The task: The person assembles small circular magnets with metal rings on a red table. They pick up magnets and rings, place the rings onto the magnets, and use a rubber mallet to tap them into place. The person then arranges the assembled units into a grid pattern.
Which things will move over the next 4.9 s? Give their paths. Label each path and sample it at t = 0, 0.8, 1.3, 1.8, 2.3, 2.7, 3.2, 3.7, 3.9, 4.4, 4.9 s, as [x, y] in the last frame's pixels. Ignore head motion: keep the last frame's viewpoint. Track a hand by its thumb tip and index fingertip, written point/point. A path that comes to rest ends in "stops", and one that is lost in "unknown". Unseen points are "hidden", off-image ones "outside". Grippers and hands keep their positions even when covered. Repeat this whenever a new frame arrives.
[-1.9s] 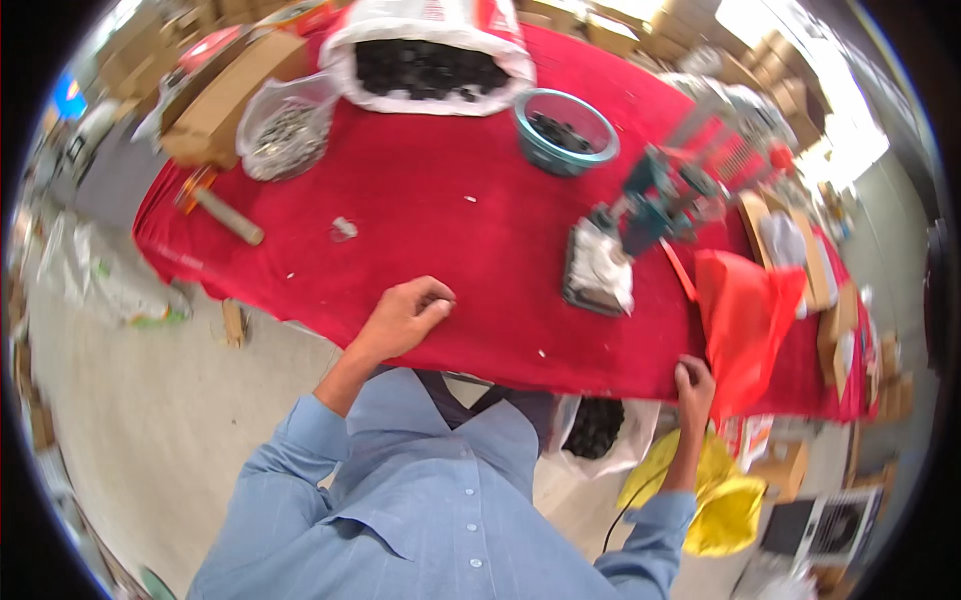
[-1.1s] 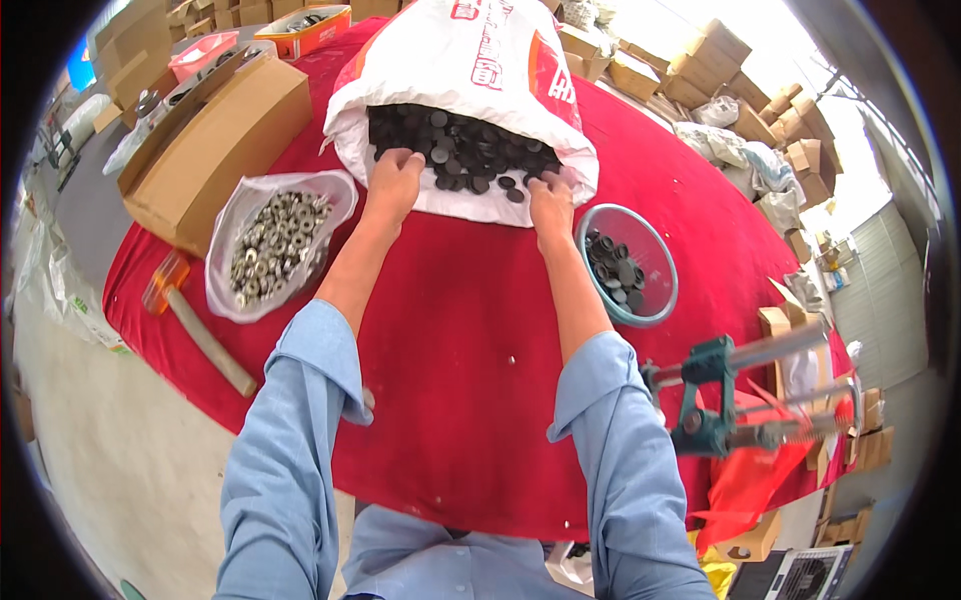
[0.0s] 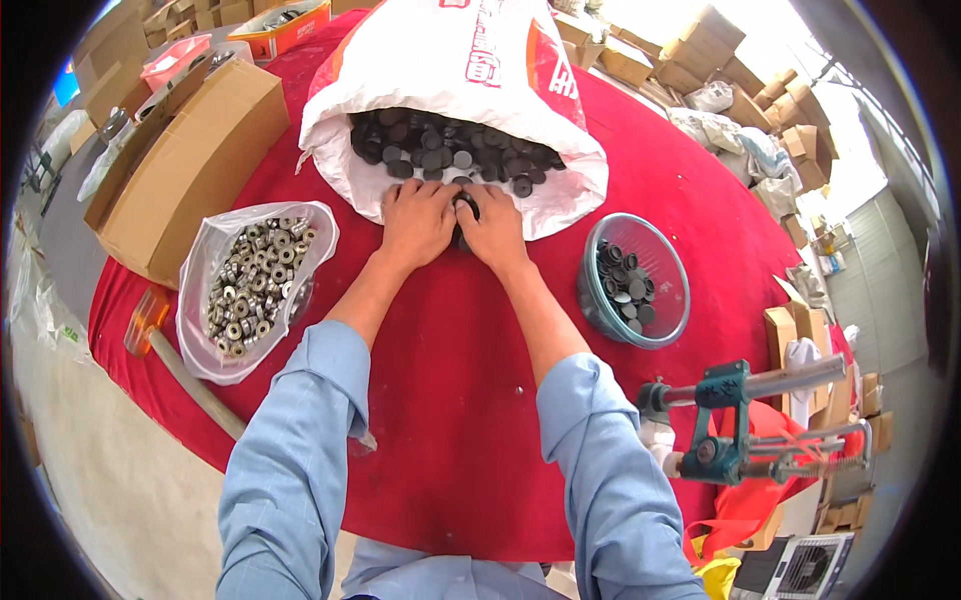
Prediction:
black plastic disc: hidden hidden hidden hidden hidden hidden [554, 327] [553, 348] stops
black plastic disc: hidden hidden hidden hidden hidden hidden hidden [539, 380] [547, 380] [567, 385] [567, 385]
left hand: [448, 207]/[455, 186] [472, 411]/[489, 365] [444, 389]/[445, 338] [439, 417]/[446, 390] [472, 354]/[475, 326] [459, 323]/[456, 313] [468, 366]/[473, 339] [484, 378]/[477, 351] [507, 415]/[505, 389] [474, 364]/[465, 355] [413, 329]/[400, 320]
right hand: [460, 203]/[464, 187] [486, 403]/[509, 351] [467, 387]/[496, 332] [514, 416]/[525, 388] [549, 379]/[553, 367] [546, 346]/[553, 322] [543, 339]/[554, 318] [535, 383]/[538, 361] [541, 386]/[549, 359] [577, 392]/[587, 375] [550, 398]/[555, 377]

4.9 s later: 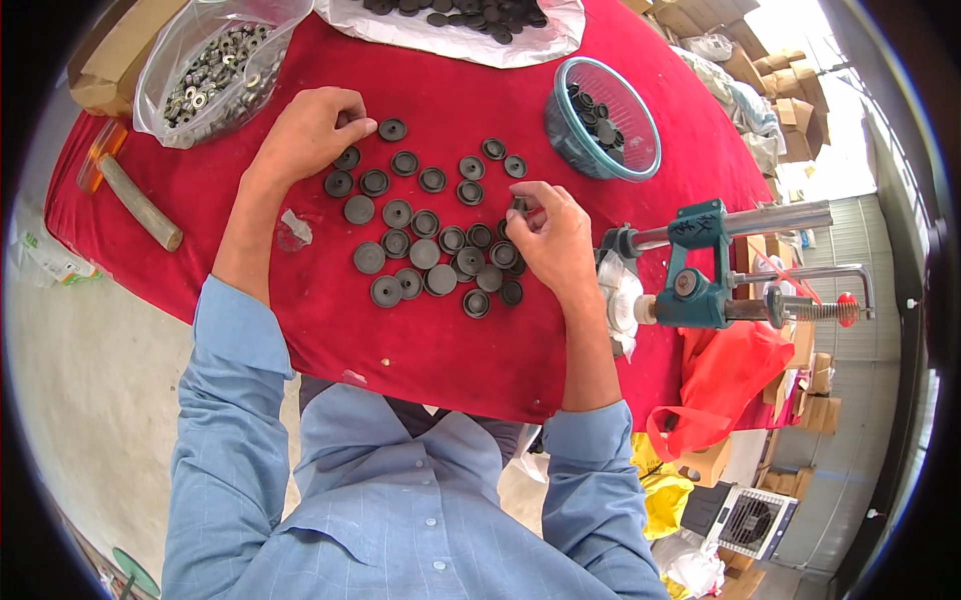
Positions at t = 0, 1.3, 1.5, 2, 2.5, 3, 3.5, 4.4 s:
black plastic disc: [344, 118] [348, 156] stops
left hand: [369, 130]/[357, 124] [359, 399]/[311, 372] [370, 388]/[316, 361] [376, 398]/[340, 355] [355, 396]/[324, 348] [370, 399]/[327, 356] [369, 397]/[327, 354] [310, 370]/[308, 369]
right hand: [509, 219]/[516, 196] [533, 245]/[537, 236] [536, 248]/[538, 238] [540, 255]/[543, 244] [551, 259]/[551, 246] [550, 260]/[546, 248] stops

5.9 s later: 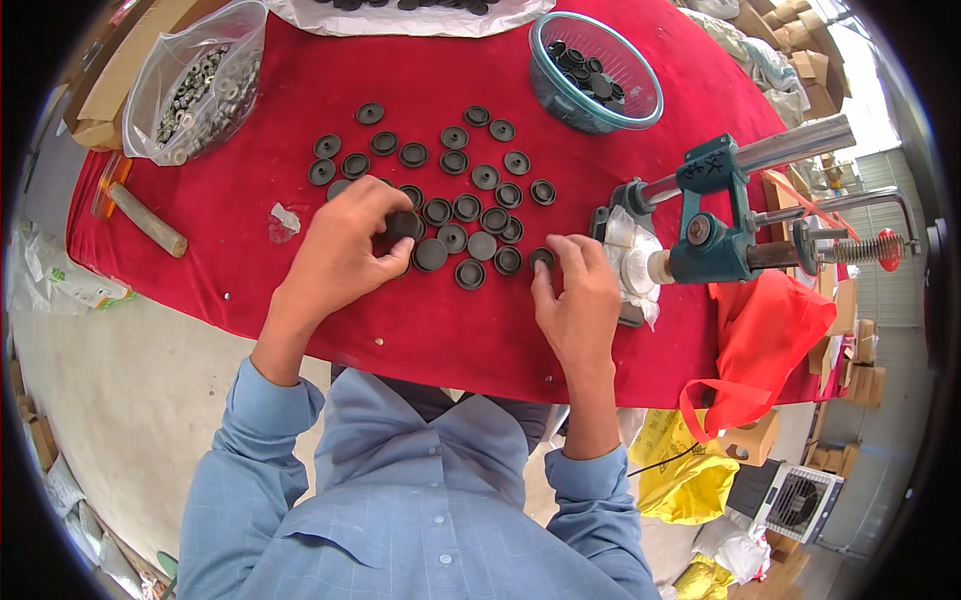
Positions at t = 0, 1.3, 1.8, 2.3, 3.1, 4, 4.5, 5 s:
black plastic disc: [542, 192] [542, 192] [542, 192] [542, 192] hidden [542, 192] [530, 194] [518, 196]
black plastic disc: [327, 145] [327, 145] [327, 145] [327, 145] [327, 145] [327, 145] [359, 146] [361, 147]
black plastic disc: hidden [355, 240] [322, 232] [309, 261] stops
black plastic disc: hidden hidden hidden [288, 231] hidden [318, 230] stops
black plastic disc: hidden [433, 254] [428, 257] [483, 300] [485, 313] stops
left hand: [389, 239]/[402, 204] [351, 259]/[360, 220] [317, 240]/[322, 220] [307, 217]/[306, 191] [317, 205]/[315, 178] [307, 208]/[309, 180] [354, 183]/[349, 127] [374, 138]/[381, 92]
right hand: [538, 268]/[548, 244] [435, 310]/[431, 293] [430, 277]/[427, 244] [473, 311]/[485, 288] [504, 208]/[507, 183] [560, 197]/[557, 178] [534, 162]/[530, 136] [519, 124]/[513, 103]

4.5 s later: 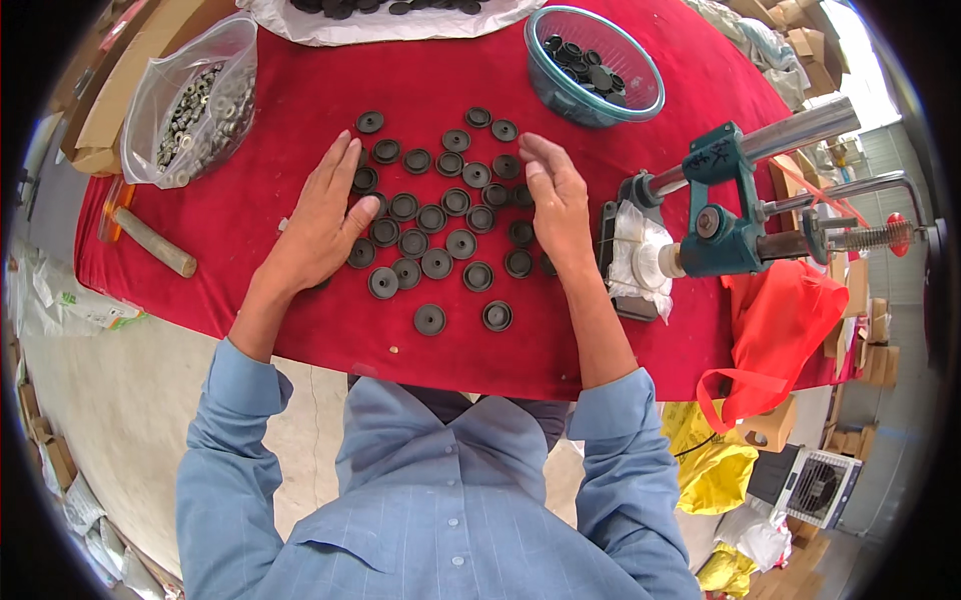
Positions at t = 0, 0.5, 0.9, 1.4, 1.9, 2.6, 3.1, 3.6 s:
black plastic disc: [429, 319] [429, 319] [429, 319] [436, 295] stops
black plastic disc: [497, 315] [497, 315] [497, 315] [497, 315] [498, 291] stops
black plastic disc: [553, 262] [553, 262] [540, 260] [508, 243] stops
handful of metal rings: hidden hidden hidden hidden hidden hidden [216, 90] [198, 83]
left hand: [359, 193]/[349, 137] [375, 147]/[378, 100] [395, 311]/[361, 215] [442, 321]/[460, 279] [301, 231]/[305, 203] [244, 83]/[227, 66] [234, 86]/[231, 76] [206, 60]/[199, 60]
right hand: [538, 160]/[533, 133] [520, 123]/[513, 101] [545, 238]/[555, 198] [500, 325]/[513, 289] [507, 274]/[517, 246] [556, 257]/[552, 242] [555, 256]/[549, 245] [550, 256]/[545, 245]

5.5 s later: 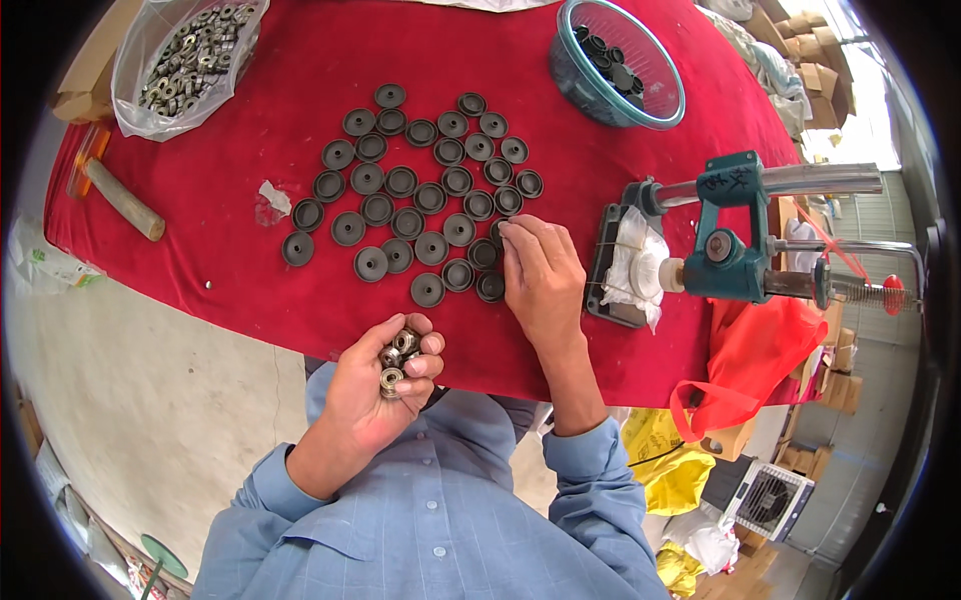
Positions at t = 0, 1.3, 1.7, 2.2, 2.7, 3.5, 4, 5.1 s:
black plastic disc: [371, 264] [371, 264] [371, 264] [371, 264] [371, 264] [371, 272] [369, 286] [362, 288]
handful of metal rings: [398, 361] [371, 364] [354, 363] [355, 362] [362, 383] [340, 377] [339, 379] [352, 366]
small metal ring: hidden [412, 361] [422, 288] [425, 292] [424, 302] stops
left hand: [396, 314]/[420, 322] [352, 324]/[384, 315] [333, 321]/[365, 317] [335, 323]/[369, 312] [347, 331]/[380, 314] [331, 340]/[351, 336] [330, 341]/[349, 341] [336, 331]/[376, 307]
right hand: [511, 244]/[509, 225] [425, 351]/[424, 336] [438, 306]/[430, 284] [444, 322]/[435, 287] [367, 367]/[351, 335] [376, 284]/[371, 268] [379, 303]/[371, 286] [408, 271]/[411, 251]

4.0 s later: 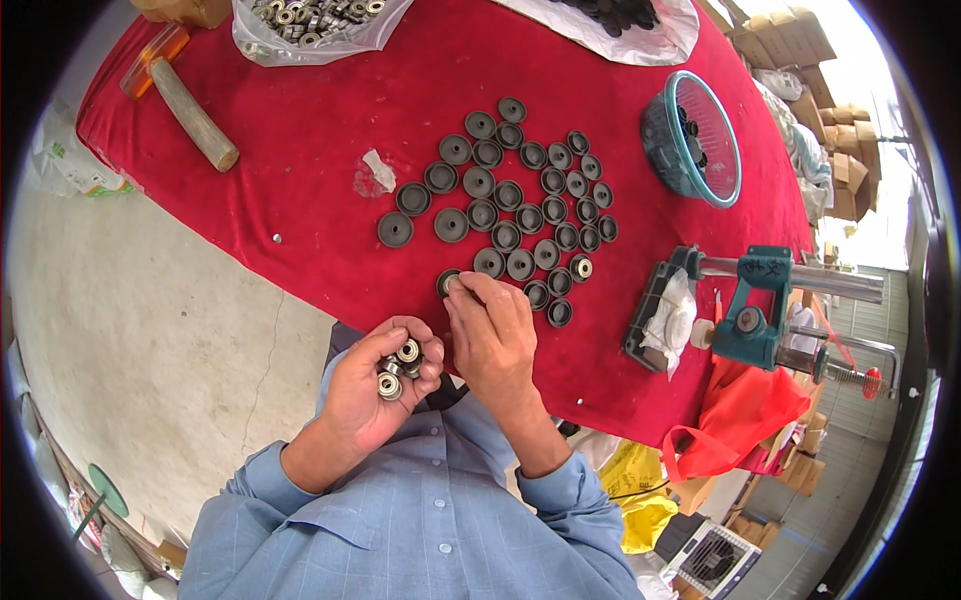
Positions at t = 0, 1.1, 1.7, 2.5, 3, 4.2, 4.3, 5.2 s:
handful of metal rings: [398, 367] [410, 357] [411, 358] [409, 360] [408, 363] [417, 363] [417, 364] [391, 355]
left hand: [395, 328]/[417, 332] [404, 319]/[445, 305] [405, 318]/[448, 304] [403, 315]/[447, 310] [405, 319]/[450, 313] [411, 338]/[450, 311] [411, 338]/[450, 310] [396, 323]/[428, 295]
right hand: [450, 301]/[452, 284] [489, 279]/[503, 262] [485, 303]/[489, 265] [516, 278]/[531, 266] [513, 300]/[515, 270] [536, 268]/[541, 250] [537, 273]/[541, 252] [457, 303]/[466, 277]

